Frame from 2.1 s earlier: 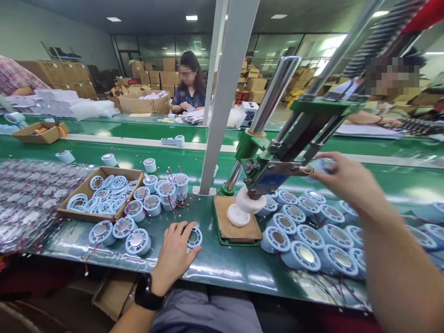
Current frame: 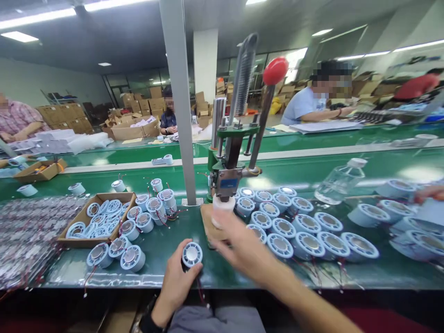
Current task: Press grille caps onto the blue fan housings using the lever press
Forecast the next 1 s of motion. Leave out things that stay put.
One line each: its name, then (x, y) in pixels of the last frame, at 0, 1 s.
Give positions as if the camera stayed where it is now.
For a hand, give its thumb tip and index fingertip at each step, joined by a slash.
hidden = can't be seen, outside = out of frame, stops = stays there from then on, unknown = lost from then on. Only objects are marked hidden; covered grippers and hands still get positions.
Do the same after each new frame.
press lever with red knob: (265, 113) (274, 229)
blue fan housing: (192, 259) (221, 214)
left hand: (197, 260)/(192, 240) (228, 225)/(219, 199)
right hand: (217, 236)/(206, 211) (330, 299)/(310, 296)

